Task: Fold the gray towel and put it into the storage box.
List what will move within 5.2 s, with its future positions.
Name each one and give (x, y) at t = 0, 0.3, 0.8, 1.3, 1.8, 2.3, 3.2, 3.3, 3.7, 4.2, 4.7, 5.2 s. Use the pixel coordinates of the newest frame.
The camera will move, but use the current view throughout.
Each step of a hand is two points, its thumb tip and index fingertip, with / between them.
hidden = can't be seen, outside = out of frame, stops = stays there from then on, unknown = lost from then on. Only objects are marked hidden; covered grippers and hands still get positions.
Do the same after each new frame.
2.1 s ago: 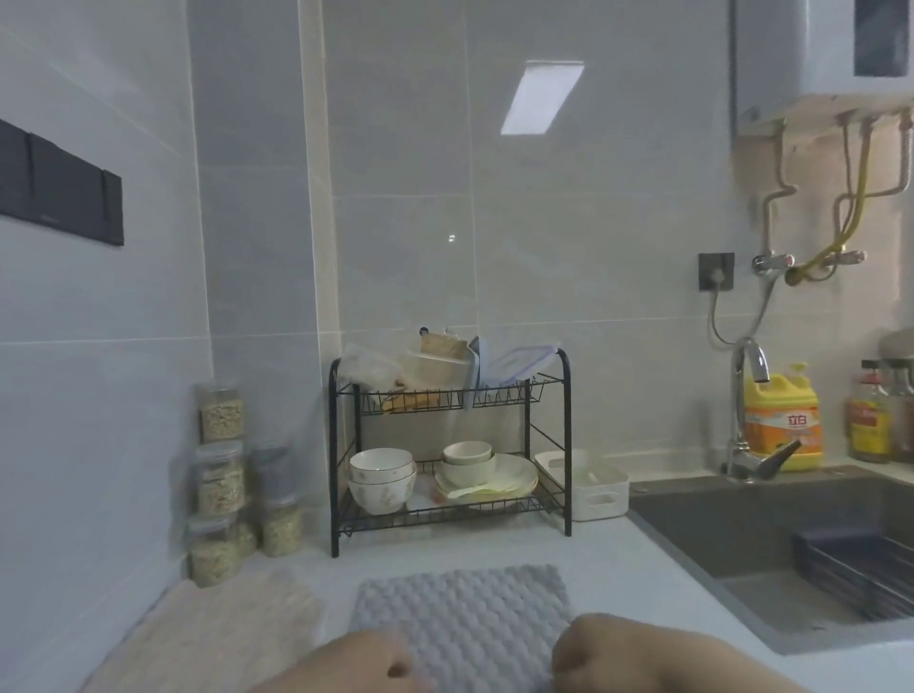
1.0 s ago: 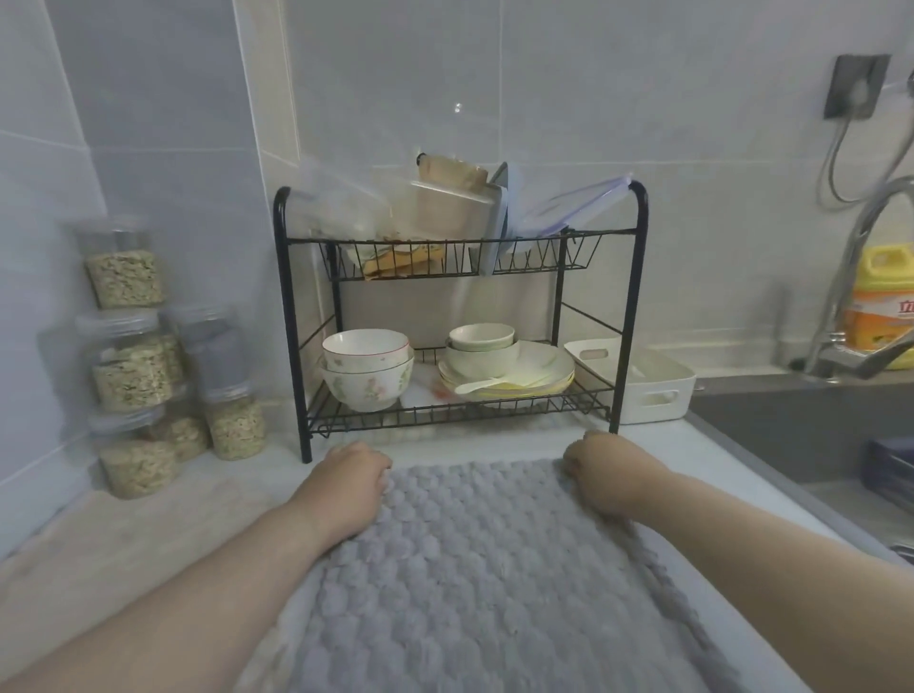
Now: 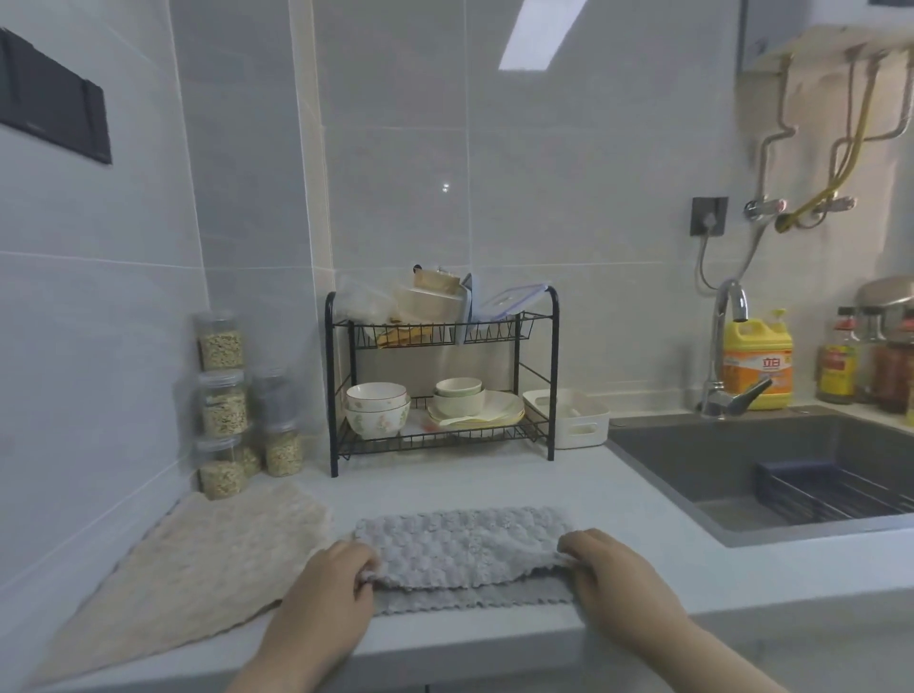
gray towel: (466, 554) (466, 554) (465, 561) (463, 562) (458, 557) (489, 548) (497, 544) (492, 549) (469, 562) (472, 550) (474, 550) (486, 531)
left hand: (365, 573)/(382, 566) (359, 572)/(366, 571) (363, 599)/(365, 596) (438, 569)/(418, 513) (446, 580)/(408, 518) (501, 582)/(471, 509) (407, 544)/(396, 569) (409, 550)/(415, 563) (414, 551)/(427, 549) (418, 520)/(426, 488) (428, 549)/(439, 561) (464, 512)/(472, 504)
right hand: (572, 566)/(561, 559) (580, 564)/(585, 561) (581, 590)/(582, 582) (495, 540)/(508, 521) (539, 523)/(551, 544) (565, 518)/(562, 479) (513, 474)/(503, 442) (489, 486)/(485, 452) (448, 517)/(458, 500) (488, 489)/(479, 485) (500, 524)/(517, 538) (521, 491)/(527, 492)

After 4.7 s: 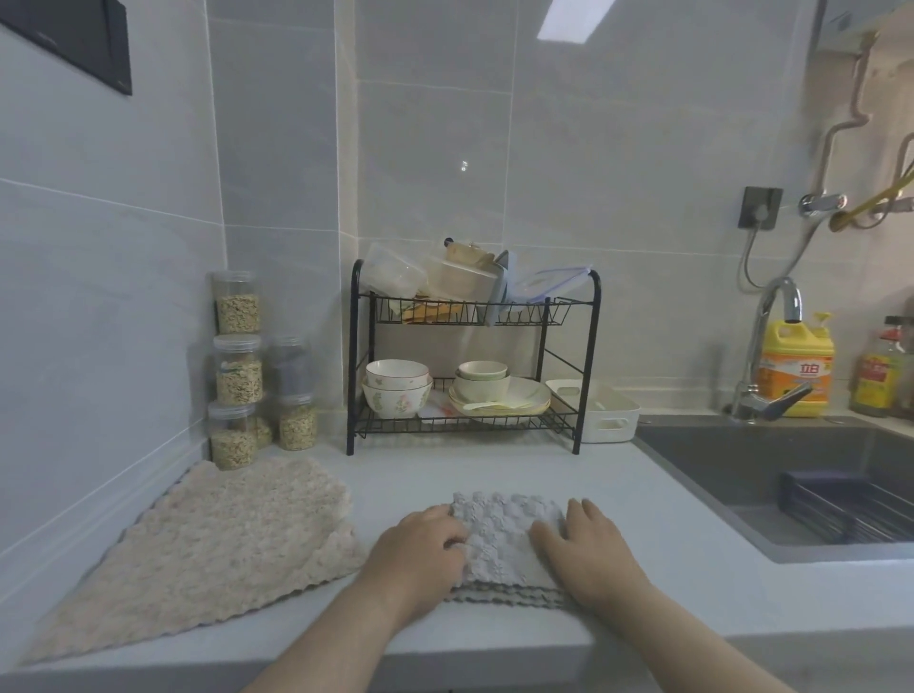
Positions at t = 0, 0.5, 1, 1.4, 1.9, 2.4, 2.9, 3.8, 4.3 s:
gray towel: (506, 547) (519, 527) (520, 497) (525, 511) (527, 504) (528, 510) (524, 524) (526, 501) (526, 505)
left hand: (457, 543)/(466, 556) (495, 505)/(505, 498) (489, 509)/(480, 483) (493, 521)/(494, 489) (484, 516)/(496, 489) (505, 505)/(499, 479) (509, 545)/(493, 479) (488, 523)/(481, 491) (487, 522)/(485, 495)
right hand: (536, 521)/(549, 537) (560, 488)/(563, 488) (561, 518)/(557, 498) (557, 516)/(551, 510) (567, 527)/(551, 491) (569, 494)/(555, 492) (557, 549)/(554, 486) (566, 527)/(566, 495) (569, 525)/(567, 499)

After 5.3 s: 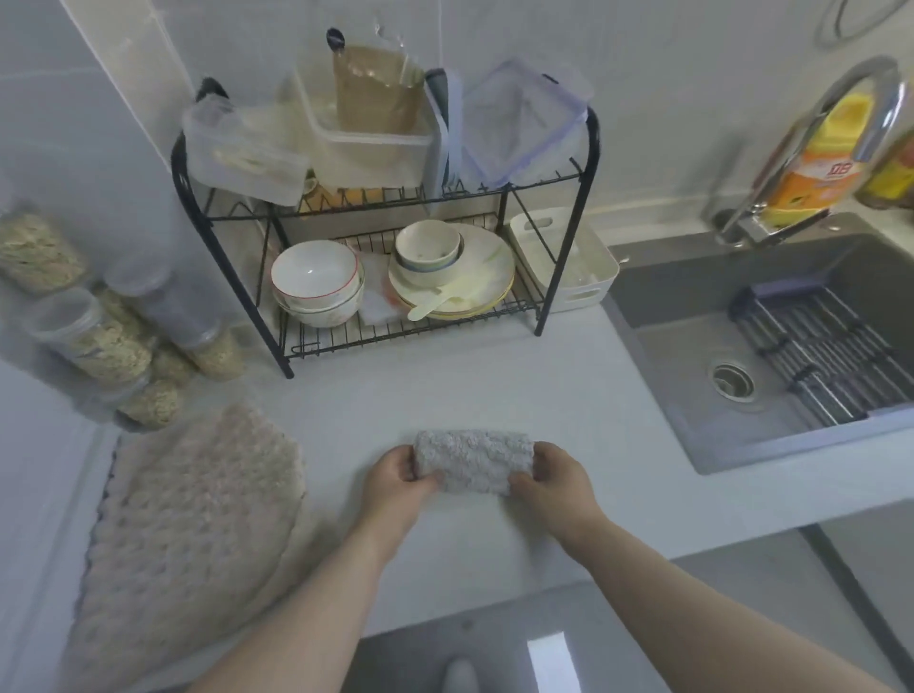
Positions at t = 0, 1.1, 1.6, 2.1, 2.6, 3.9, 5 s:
gray towel: (474, 460) outside outside outside outside outside outside
left hand: (443, 476)/(440, 460) outside outside outside outside outside outside
right hand: (518, 483)/(529, 482) outside outside outside outside outside outside

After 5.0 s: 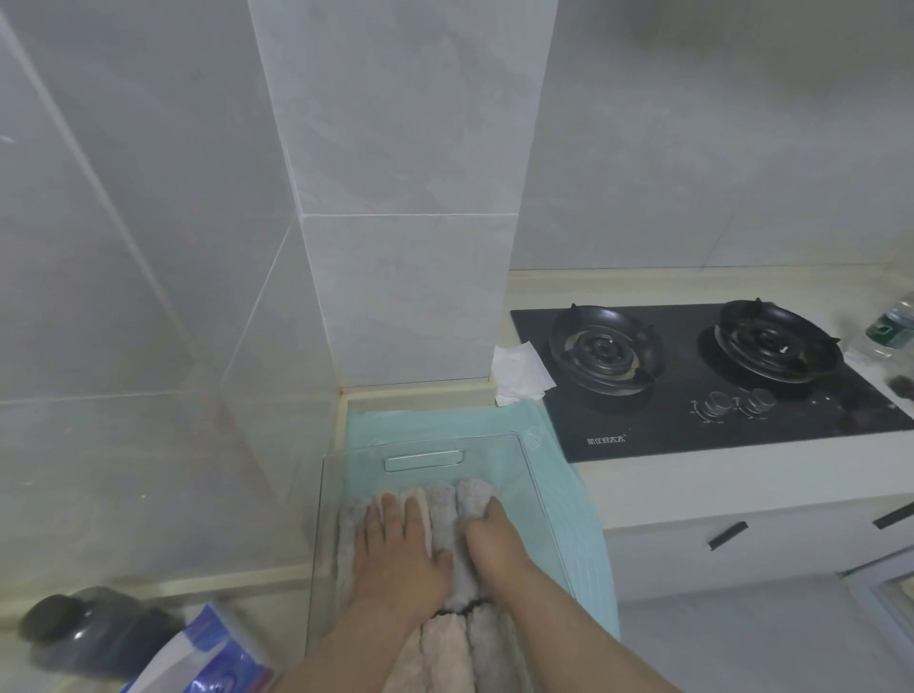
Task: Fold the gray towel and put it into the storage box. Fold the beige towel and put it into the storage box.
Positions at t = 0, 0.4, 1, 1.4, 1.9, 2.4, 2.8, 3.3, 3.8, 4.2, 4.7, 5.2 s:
gray towel: (473, 529) (478, 516) (480, 517) (480, 520) (499, 544) (499, 544) (499, 544) hidden hidden hidden hidden hidden
left hand: (446, 538)/(407, 489) (456, 531)/(406, 485) (447, 562)/(374, 508) (472, 587)/(379, 510) (454, 512)/(411, 506) (303, 534)/(350, 531) unknown
right hand: (459, 527)/(480, 500) (472, 548)/(487, 509) (461, 541)/(483, 509) (457, 545)/(471, 522) (484, 494)/(489, 481) (600, 453)/(578, 448) outside unknown

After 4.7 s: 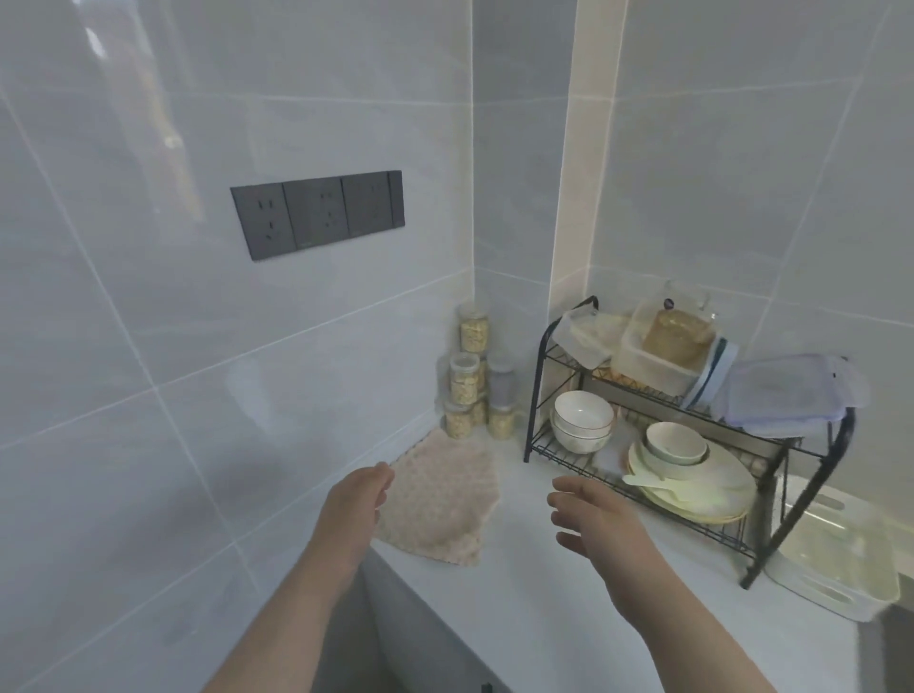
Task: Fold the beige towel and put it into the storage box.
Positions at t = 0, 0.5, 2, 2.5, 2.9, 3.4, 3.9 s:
beige towel: (436, 497) (436, 497) (519, 558) (500, 634) (513, 654) (542, 611) (569, 597)
left hand: (393, 465)/(402, 480) (423, 435)/(427, 441) (491, 433)/(496, 439) (456, 604)/(447, 602) (495, 635)/(520, 586) (529, 559)/(540, 546) (547, 487)/(550, 497)
right hand: (557, 502)/(549, 487) (484, 444)/(490, 441) (633, 542)/(625, 540) outside/(583, 692) (567, 671)/(589, 674) (597, 621)/(617, 613) (682, 575)/(675, 575)

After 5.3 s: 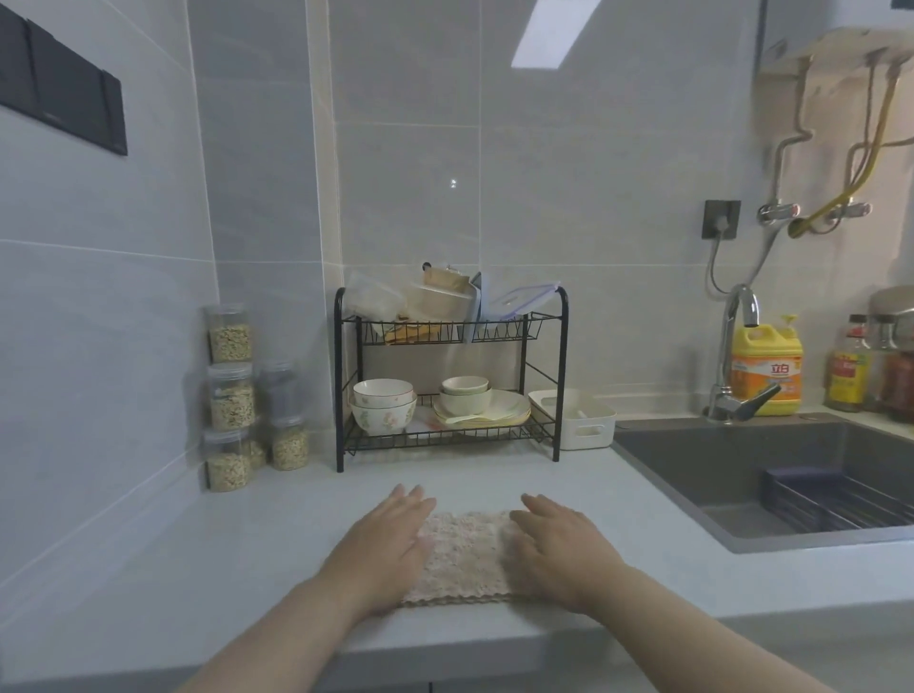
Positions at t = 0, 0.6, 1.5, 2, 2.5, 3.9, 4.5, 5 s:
beige towel: (468, 557) (474, 557) (496, 549) (466, 562) (474, 552) (510, 518) (511, 518) (508, 527)
left hand: (432, 525)/(438, 485) (451, 576)/(425, 513) (424, 540)/(430, 522) (404, 546)/(402, 566) (413, 519)/(431, 497) (488, 527)/(485, 501) (480, 522)/(490, 504) (488, 535)/(474, 477)
right hand: (517, 526)/(511, 515) (546, 531)/(551, 522) (509, 478)/(502, 452) (452, 517)/(447, 491) (482, 491)/(469, 481) (531, 520)/(527, 514) (548, 544)/(529, 506) (546, 544)/(545, 487)

